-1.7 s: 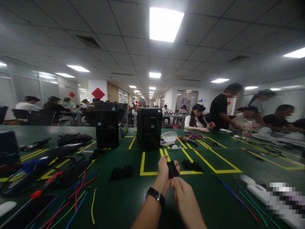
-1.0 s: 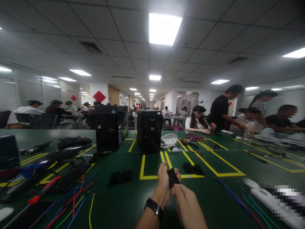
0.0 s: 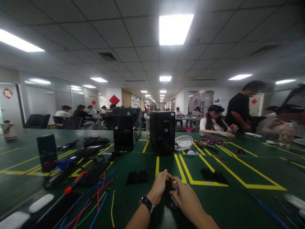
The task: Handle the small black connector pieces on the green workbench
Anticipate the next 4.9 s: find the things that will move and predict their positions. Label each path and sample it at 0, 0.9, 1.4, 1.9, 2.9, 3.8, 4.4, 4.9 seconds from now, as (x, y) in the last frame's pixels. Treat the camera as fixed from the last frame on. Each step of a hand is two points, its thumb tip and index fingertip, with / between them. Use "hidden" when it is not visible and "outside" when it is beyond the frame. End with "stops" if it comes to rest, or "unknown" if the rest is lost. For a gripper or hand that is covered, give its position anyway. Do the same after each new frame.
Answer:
small black connector: (169, 184) (149, 174) (153, 176) stops
red wire: hidden hidden (118, 207) (111, 199) stops
small black connector: (206, 174) (206, 174) (206, 174) (206, 174) (196, 181) (170, 188) stops
right hand: (172, 192)/(170, 179) (153, 173)/(149, 169) (119, 182)/(116, 188) (222, 186)/(218, 184) (256, 175)/(251, 177) (171, 195)/(172, 205) (172, 195)/(174, 207) (171, 198)/(171, 210)

